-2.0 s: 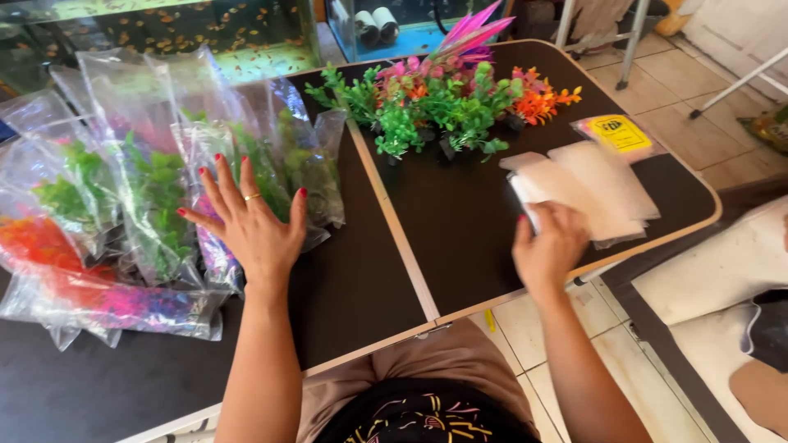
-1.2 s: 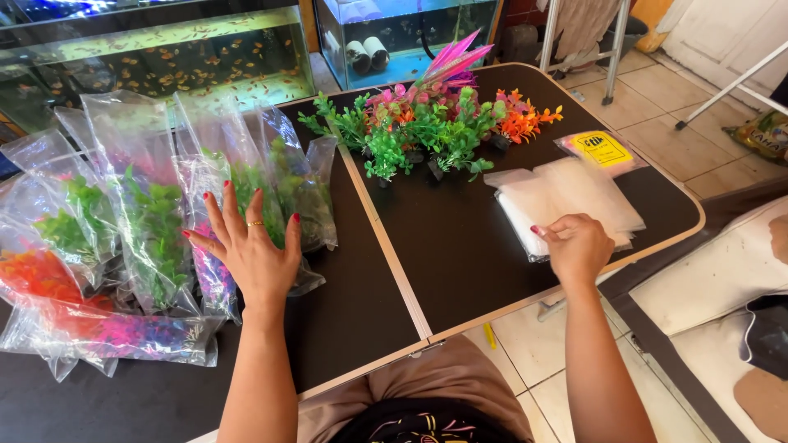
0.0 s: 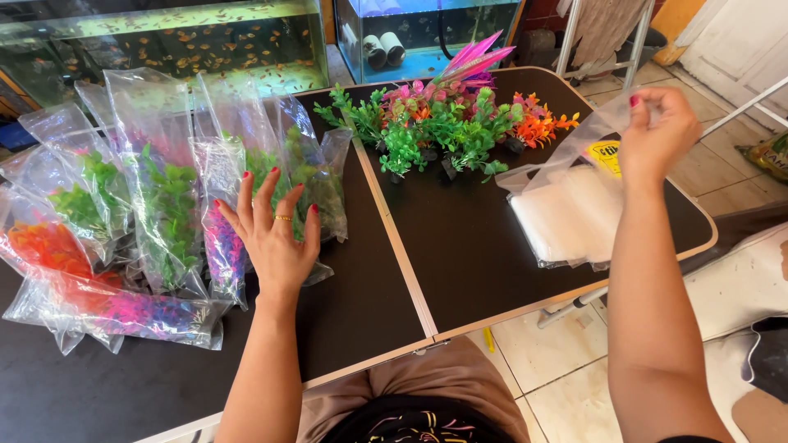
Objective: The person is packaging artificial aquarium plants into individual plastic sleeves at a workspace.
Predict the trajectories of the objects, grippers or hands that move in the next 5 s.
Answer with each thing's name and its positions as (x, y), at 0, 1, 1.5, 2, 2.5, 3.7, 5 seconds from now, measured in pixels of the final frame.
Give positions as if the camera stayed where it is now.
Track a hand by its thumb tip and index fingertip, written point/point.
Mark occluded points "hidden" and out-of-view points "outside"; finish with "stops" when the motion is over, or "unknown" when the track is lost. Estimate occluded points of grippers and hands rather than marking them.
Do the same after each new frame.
clear plastic sleeve: (584, 139) (396, 241) (354, 244) (368, 255) (373, 254) (380, 254) (338, 247)
left hand: (308, 204)/(302, 190) (324, 225)/(359, 204) (345, 216)/(342, 211) (346, 215)/(346, 220) (365, 222)/(360, 224) (386, 253)/(381, 243) (327, 211)/(319, 216)
right hand: (643, 101)/(637, 95) (374, 184)/(367, 185) (348, 181)/(349, 155) (348, 209)/(359, 217) (353, 200)/(347, 203) (368, 184)/(371, 190) (363, 239)/(364, 231)

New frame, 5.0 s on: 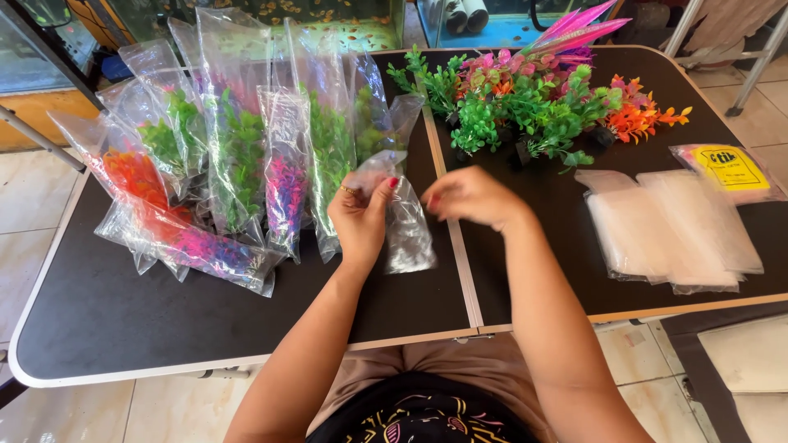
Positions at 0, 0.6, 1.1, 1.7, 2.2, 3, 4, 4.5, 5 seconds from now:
clear plastic sleeve: (399, 215) (405, 229) (406, 236) (411, 234) (422, 243) (403, 255) (402, 258) (401, 265) (398, 270)
small green artificial plant: (474, 128) (481, 127) (506, 130) (495, 131) (459, 152) (478, 143) (438, 160) (423, 162) (389, 166)
left hand: (394, 176)/(385, 180) (408, 186)/(409, 209) (413, 195)/(415, 186) (420, 196)/(412, 208) (414, 195)/(415, 190) (428, 201)/(408, 202) (428, 200)/(418, 187) (425, 198)/(410, 176) (408, 187)/(399, 200)
right hand: (423, 211)/(425, 203) (465, 157)/(473, 153) (474, 153)/(470, 130) (462, 152)/(464, 131) (433, 188)/(432, 165) (440, 165)/(451, 140) (422, 195)/(429, 185) (418, 197)/(424, 192) (417, 211)/(417, 191)

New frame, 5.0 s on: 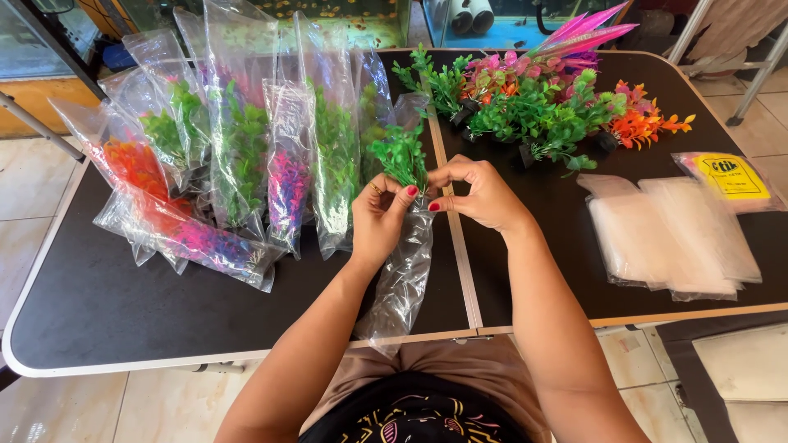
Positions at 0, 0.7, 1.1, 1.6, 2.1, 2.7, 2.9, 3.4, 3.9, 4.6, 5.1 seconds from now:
clear plastic sleeve: (401, 268) (435, 285) (404, 280) (444, 268) (456, 270) (441, 270) (439, 266) (408, 266) (416, 246) (434, 240) (419, 238)
small green artificial plant: (403, 162) (415, 170) (421, 169) (421, 179) (426, 191) (425, 202) (426, 202) (421, 223) (428, 193) (441, 188) (441, 190)
left hand: (414, 186)/(404, 198) (423, 196)/(418, 212) (415, 188)/(407, 194) (409, 183)/(404, 191) (412, 184)/(409, 176) (406, 181)/(408, 193) (406, 182)/(408, 193) (412, 186)/(413, 195) (444, 207)/(442, 191) (440, 208)/(429, 209) (434, 202)/(435, 207)
right hand: (422, 209)/(422, 190) (436, 178)/(443, 190) (431, 188)/(439, 200) (431, 170)/(436, 184) (435, 167)/(438, 179) (429, 169)/(434, 183) (425, 181)/(421, 166) (424, 200)/(431, 214) (433, 177)/(426, 168) (454, 166)/(458, 152) (447, 175)/(452, 186)

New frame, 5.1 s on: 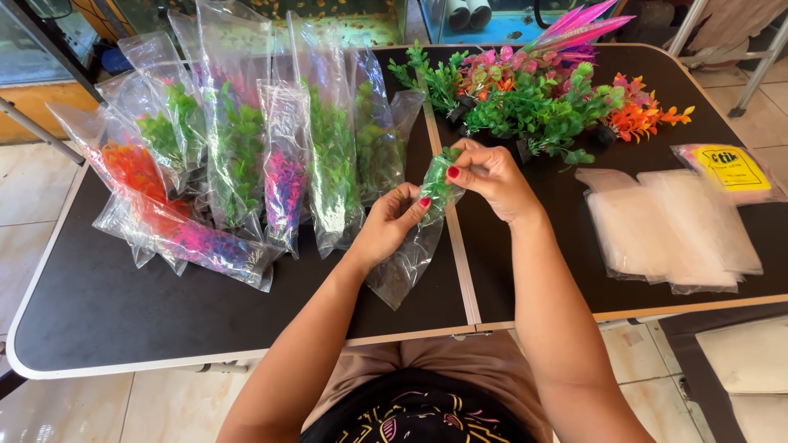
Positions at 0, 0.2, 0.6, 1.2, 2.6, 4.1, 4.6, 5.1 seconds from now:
clear plastic sleeve: (416, 236) (419, 239) (431, 252) (434, 261) (416, 231) (417, 226) (420, 247) (419, 240)
small green artificial plant: (437, 188) (433, 204) (426, 224) (431, 230) (430, 197) (436, 198) (441, 228) (440, 217)
left hand: (430, 201)/(431, 205) (424, 195)/(420, 174) (419, 191)/(418, 193) (432, 203)/(425, 194) (444, 214)/(436, 211) (431, 221)/(428, 220) (437, 240)/(433, 232) (434, 230)/(431, 221)
right hand: (442, 173)/(448, 184) (432, 182)/(439, 187) (420, 192)/(425, 196) (424, 183)/(427, 189) (445, 160)/(438, 167) (457, 171)/(441, 156) (455, 224)/(448, 209) (455, 213)/(441, 169)

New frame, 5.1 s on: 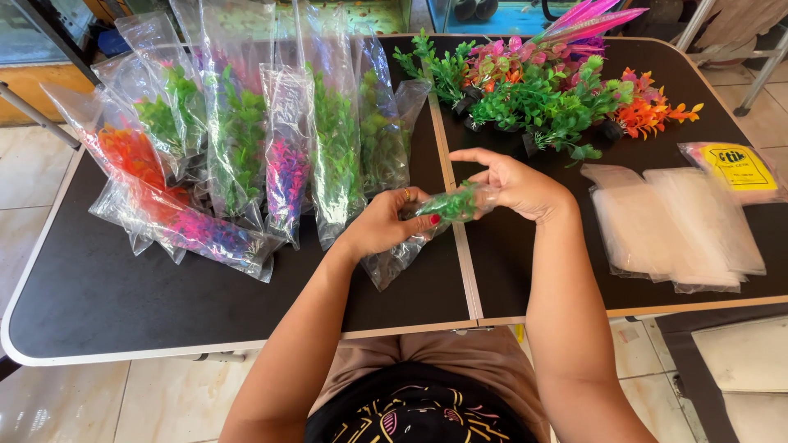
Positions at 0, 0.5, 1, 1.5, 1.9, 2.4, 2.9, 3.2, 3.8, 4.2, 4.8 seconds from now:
clear plastic sleeve: (425, 231) (427, 234) (425, 231) (425, 225) (430, 230) (424, 207) (434, 215) (431, 215) (448, 205) (452, 205) (457, 211)
small green artificial plant: (447, 208) (444, 216) (440, 213) (442, 206) (442, 219) (430, 191) (444, 199) (443, 194) (453, 195) (456, 200) (455, 211)
left hand: (441, 222)/(437, 213) (449, 232)/(448, 212) (443, 222)/(441, 204) (439, 212)/(435, 199) (449, 228)/(447, 208) (438, 199)/(429, 184) (449, 221)/(432, 206) (436, 212)/(423, 198) (447, 227)/(440, 214) (449, 230)/(445, 221) (454, 234)/(438, 239)
right hand: (462, 205)/(448, 159) (451, 214)/(449, 182) (453, 207)/(456, 198) (456, 193)/(443, 191) (451, 205)/(459, 195) (465, 163)/(461, 152) (479, 155)/(481, 164) (478, 156)/(474, 164) (503, 127)/(498, 130) (496, 129)/(495, 131) (507, 125)/(507, 124)

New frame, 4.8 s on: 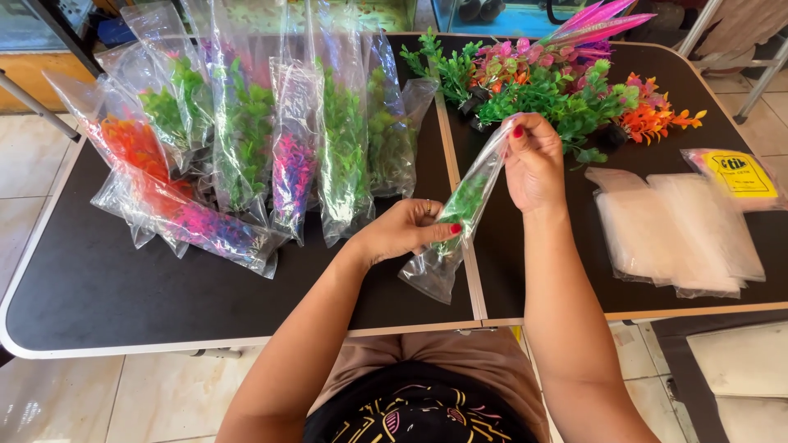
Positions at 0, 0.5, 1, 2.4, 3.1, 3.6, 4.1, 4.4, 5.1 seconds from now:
clear plastic sleeve: (463, 212) (470, 199) (475, 171) (461, 159) (451, 240) (458, 244) (467, 232) (491, 178) (505, 189)
small green artificial plant: (461, 212) (465, 208) (464, 197) (458, 194) (455, 278) (475, 275) (496, 265) (475, 224) (469, 221)
left hand: (459, 235)/(442, 239) (455, 230)/(456, 231) (443, 229)/(454, 222) (458, 225)/(464, 204) (422, 172)/(441, 148) (407, 169)/(414, 173) (402, 161)/(388, 166) (477, 242)/(481, 205) (455, 237)/(459, 231)
right hand: (514, 126)/(515, 126) (523, 115)/(524, 110) (524, 72)/(531, 66) (540, 71)/outside (443, 251)/(437, 239) (458, 252)/(455, 243) (474, 249)/(473, 235) (470, 209)/(480, 189) (620, 83)/(610, 90)

